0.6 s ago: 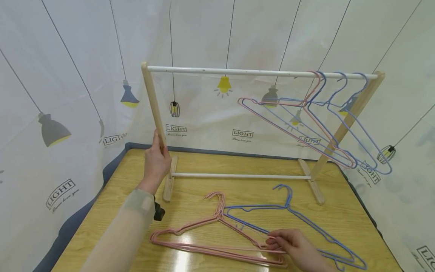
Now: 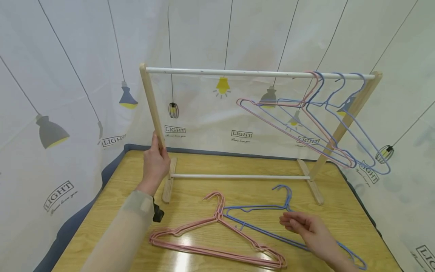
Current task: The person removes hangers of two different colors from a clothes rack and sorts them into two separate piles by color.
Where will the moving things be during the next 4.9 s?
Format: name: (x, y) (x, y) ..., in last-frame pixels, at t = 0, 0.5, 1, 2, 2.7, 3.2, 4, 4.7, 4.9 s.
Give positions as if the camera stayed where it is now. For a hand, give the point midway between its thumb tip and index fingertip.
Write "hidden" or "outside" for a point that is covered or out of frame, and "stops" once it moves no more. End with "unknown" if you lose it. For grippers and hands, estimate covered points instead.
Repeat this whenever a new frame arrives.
pink hanger: (298, 123) (298, 123) (297, 123) (290, 121) (291, 126) (303, 119) (266, 170) (249, 189) (243, 194)
right hand: (283, 212) (335, 174) (349, 164) (311, 165) (315, 159) (328, 154) (314, 184) (297, 199) (291, 204)

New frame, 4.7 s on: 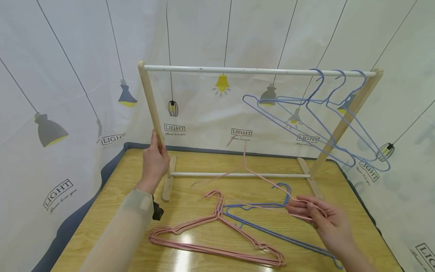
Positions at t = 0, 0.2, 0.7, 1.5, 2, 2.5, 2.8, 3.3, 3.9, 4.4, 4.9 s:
pink hanger: (249, 187) (243, 193) (233, 208) (222, 226) (217, 231) (217, 235) stops
blue hanger: (302, 122) (302, 122) (302, 122) (302, 122) (302, 122) (302, 122) (302, 122) (302, 122) (302, 121) (299, 123) (310, 112)
right hand: (297, 198) (291, 202) (279, 213) (271, 222) (263, 227) (270, 217) (307, 186) (350, 154) (331, 155) (333, 154) (348, 149)

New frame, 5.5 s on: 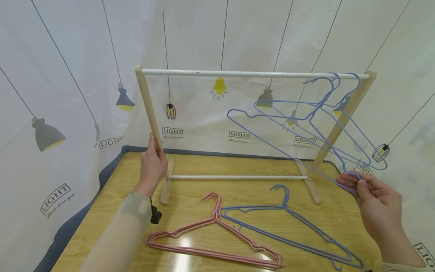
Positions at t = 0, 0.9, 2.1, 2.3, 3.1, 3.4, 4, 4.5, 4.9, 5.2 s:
blue hanger: (301, 138) (293, 205) (284, 225) stops
right hand: (346, 172) (343, 227) (337, 235) (338, 229) (361, 174) (359, 164) (360, 162) (343, 156) (350, 151) (359, 147)

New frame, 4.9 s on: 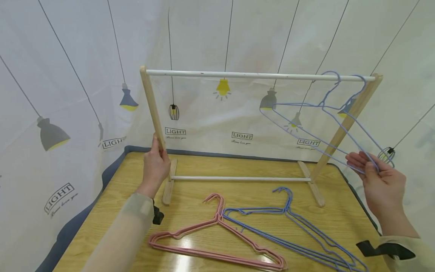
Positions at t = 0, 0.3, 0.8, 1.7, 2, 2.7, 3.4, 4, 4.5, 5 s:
blue hanger: (321, 128) (327, 126) (332, 126) (313, 158) (308, 173) (291, 201) (289, 219) (289, 227) stops
right hand: (354, 153) (364, 150) (373, 154) (360, 183) (353, 196) (335, 219) (333, 231) (329, 234) (336, 233) (357, 195)

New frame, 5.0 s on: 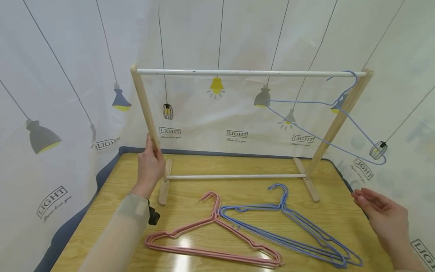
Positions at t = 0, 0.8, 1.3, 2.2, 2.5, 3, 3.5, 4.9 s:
blue hanger: (332, 124) (333, 125) (324, 126) (337, 114) (332, 122) (318, 142) (306, 172) (284, 218)
right hand: (350, 190) (365, 159) (361, 149) (387, 141) (385, 147) (370, 167) (351, 196) (331, 233)

